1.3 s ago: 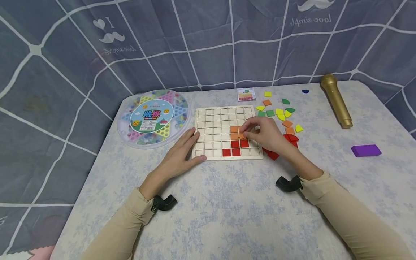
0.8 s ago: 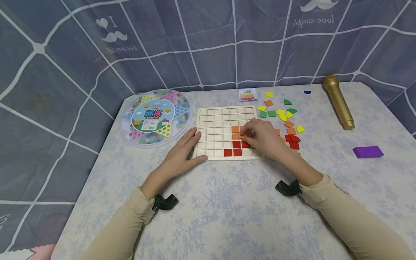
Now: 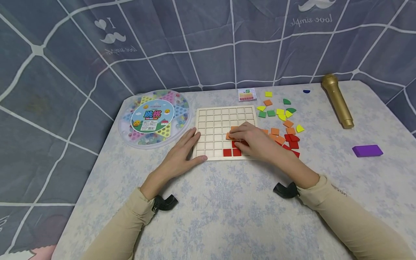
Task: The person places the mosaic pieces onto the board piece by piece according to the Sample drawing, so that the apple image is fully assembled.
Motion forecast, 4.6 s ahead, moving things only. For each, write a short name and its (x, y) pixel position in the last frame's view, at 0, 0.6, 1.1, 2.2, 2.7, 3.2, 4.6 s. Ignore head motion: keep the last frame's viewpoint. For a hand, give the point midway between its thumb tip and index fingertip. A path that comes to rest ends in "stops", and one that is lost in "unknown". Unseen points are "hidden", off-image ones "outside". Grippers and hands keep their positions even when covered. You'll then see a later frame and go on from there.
right hand: (229, 141) (228, 141) (229, 141) (230, 142) (232, 141) (237, 136) (261, 130)

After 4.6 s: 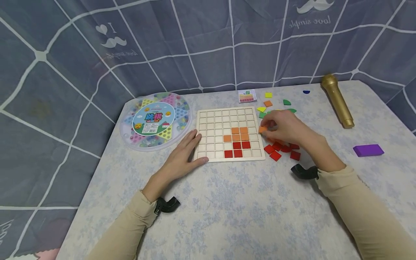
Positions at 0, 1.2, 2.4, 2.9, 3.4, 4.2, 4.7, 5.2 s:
orange square tile: (263, 130) (229, 131) stops
orange square tile: (288, 125) (288, 125) (288, 125) (288, 125) (288, 125) (288, 124) (269, 121) (244, 129)
right hand: (261, 131) (226, 130) (236, 128) (258, 117) (282, 115) (285, 123) (265, 121) (240, 131)

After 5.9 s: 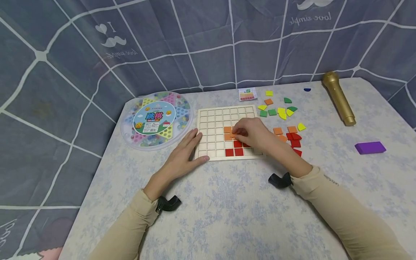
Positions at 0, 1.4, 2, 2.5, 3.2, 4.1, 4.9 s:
orange square tile: (232, 135) (220, 137) stops
yellow quarter-circle tile: (283, 116) (283, 116) (283, 116) (283, 115) (283, 115) (280, 122) (270, 120)
right hand: (232, 136) (222, 141) (233, 131) (266, 113) (278, 114) (278, 123) (269, 121)

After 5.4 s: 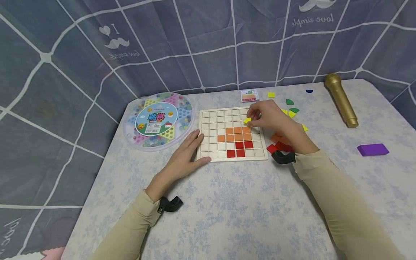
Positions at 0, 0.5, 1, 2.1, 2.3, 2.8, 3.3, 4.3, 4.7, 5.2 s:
yellow quarter-circle tile: (248, 121) (232, 123) stops
yellow square tile: (283, 112) (283, 112) (283, 112) (283, 112) (283, 112) (282, 111) (260, 120) (238, 124) stops
right hand: (246, 122) (230, 124) (228, 124) (280, 110) (281, 112) (281, 111) (260, 120) (238, 124) (239, 122) (267, 107)

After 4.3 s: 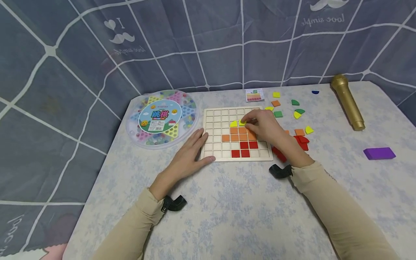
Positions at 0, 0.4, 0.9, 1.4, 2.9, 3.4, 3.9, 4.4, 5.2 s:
yellow quarter-circle tile: (297, 115) (297, 115) (297, 115) (297, 116) (276, 124) (260, 119) (251, 122) stops
right hand: (242, 124) (244, 122) (273, 107) (296, 113) (277, 123) (262, 115) (253, 119) (249, 123) (276, 124)

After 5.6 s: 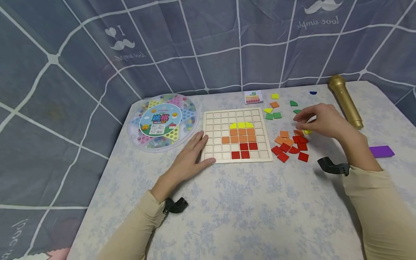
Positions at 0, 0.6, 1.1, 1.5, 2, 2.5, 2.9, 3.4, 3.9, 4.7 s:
orange square tile: (298, 132) (299, 132) (294, 127) (273, 131) (248, 131) (232, 133) (226, 134) stops
right hand: (293, 125) (296, 132) (291, 128) (270, 131) (245, 131) (229, 133) (223, 134) (227, 134) (247, 133) (281, 129)

